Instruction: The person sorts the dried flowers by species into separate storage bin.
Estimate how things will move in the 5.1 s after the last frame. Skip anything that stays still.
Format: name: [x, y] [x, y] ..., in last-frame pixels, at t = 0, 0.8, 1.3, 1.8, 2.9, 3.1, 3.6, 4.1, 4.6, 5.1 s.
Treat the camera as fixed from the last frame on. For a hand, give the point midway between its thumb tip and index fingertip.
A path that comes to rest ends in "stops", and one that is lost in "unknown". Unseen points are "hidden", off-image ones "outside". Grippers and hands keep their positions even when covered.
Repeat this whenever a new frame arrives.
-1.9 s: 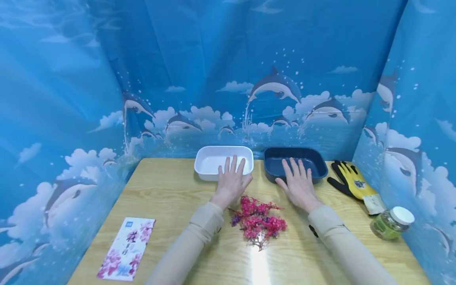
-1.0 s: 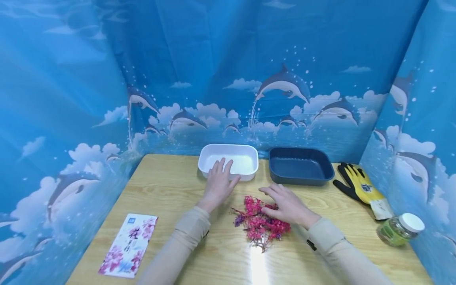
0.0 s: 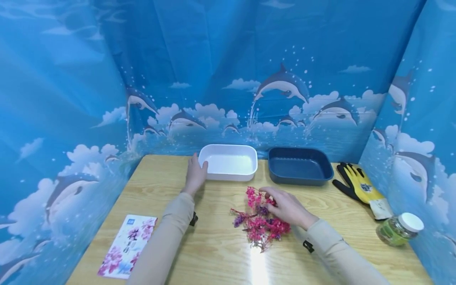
pink dried flower sprig: [255, 198] [259, 172] [242, 157] [229, 158] [224, 169] stops
pink dried flower sprig: [255, 227] [255, 227] [255, 227] [255, 227] [255, 227] [255, 227] [255, 227] [255, 227] [255, 227] [245, 220]
left hand: [200, 158] [203, 165] stops
right hand: [263, 197] [263, 177] [246, 159] [234, 157] [231, 161] [234, 159] [236, 172] [237, 195] [241, 214] [242, 219]

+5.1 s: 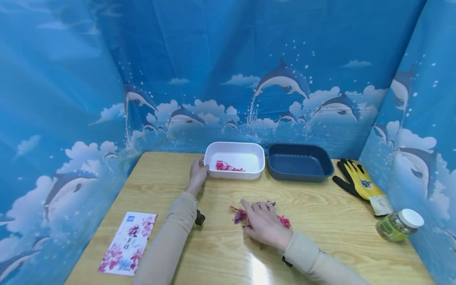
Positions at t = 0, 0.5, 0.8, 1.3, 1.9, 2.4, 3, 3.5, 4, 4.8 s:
pink dried flower sprig: [244, 217] [247, 215] [252, 210] [258, 204] [261, 199] [256, 180] [256, 165] [252, 157] [251, 152] [245, 151]
right hand: [242, 216] [245, 209] [246, 206] [249, 200] [251, 195] [248, 179] [248, 164] [247, 156] [246, 152] [242, 153]

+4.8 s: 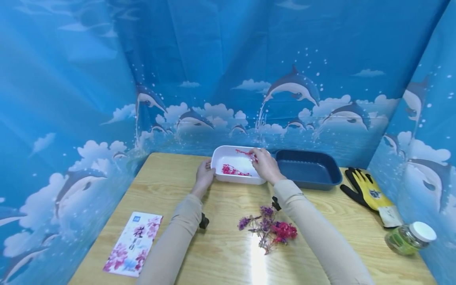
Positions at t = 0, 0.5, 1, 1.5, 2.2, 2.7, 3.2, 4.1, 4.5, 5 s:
pink dried flower sprig: [253, 156] [251, 158] [254, 171] stops
pink dried flower sprig: [284, 232] [284, 232] [284, 232] [284, 232] [284, 232] [284, 232] [287, 231] [289, 232] [294, 228] [297, 229]
right hand: [250, 157] [249, 159] [253, 156] [259, 154] [261, 177] [271, 197] [274, 227] [283, 235] [286, 233] [289, 236]

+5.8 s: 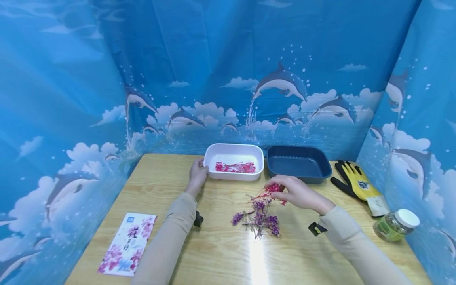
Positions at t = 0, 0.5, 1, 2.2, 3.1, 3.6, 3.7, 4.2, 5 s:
pink dried flower sprig: [274, 190] [269, 169] [261, 161] [242, 148] [224, 154] [224, 161] stops
right hand: [267, 191] [262, 170] [256, 160] [242, 149] [232, 147] [238, 146] [242, 145] [277, 137] [331, 162]

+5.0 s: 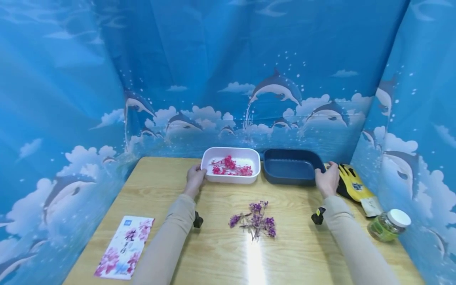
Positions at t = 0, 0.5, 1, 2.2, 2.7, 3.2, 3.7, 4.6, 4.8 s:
white plastic bin: [231, 165] [224, 165] [220, 164] stops
dark blue plastic bin: [294, 167] [294, 167] [287, 167] stops
purple dried flower sprig: [235, 220] [235, 220] [235, 220] [235, 219] [237, 214] [234, 204] [241, 189] [261, 165] [263, 164]
left hand: [204, 169] [197, 170] [192, 169] [244, 218] [241, 216] [237, 206] [244, 189] [261, 166] [264, 165]
right hand: [326, 165] [325, 171] [317, 172] [316, 171] [316, 172] stops

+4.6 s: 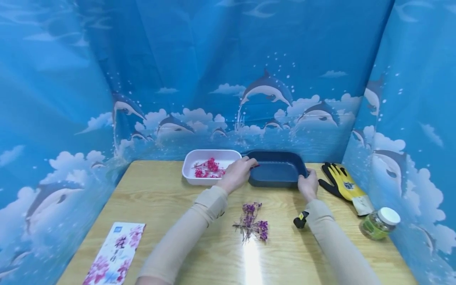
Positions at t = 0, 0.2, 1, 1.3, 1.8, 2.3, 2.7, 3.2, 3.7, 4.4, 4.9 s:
purple dried flower sprig: [253, 166] [256, 165] hidden hidden [259, 178] [259, 178] [259, 178] [259, 178] [259, 178] hidden hidden
purple dried flower sprig: [250, 209] [250, 209] [250, 209] [250, 209] [250, 209] [254, 209] [255, 208] [250, 200] [247, 194] [255, 179] [263, 167]
left hand: [253, 168] [256, 167] [258, 166] [258, 171] [255, 190] [255, 211] [252, 214] [250, 202] [249, 195] [256, 183] [262, 170]

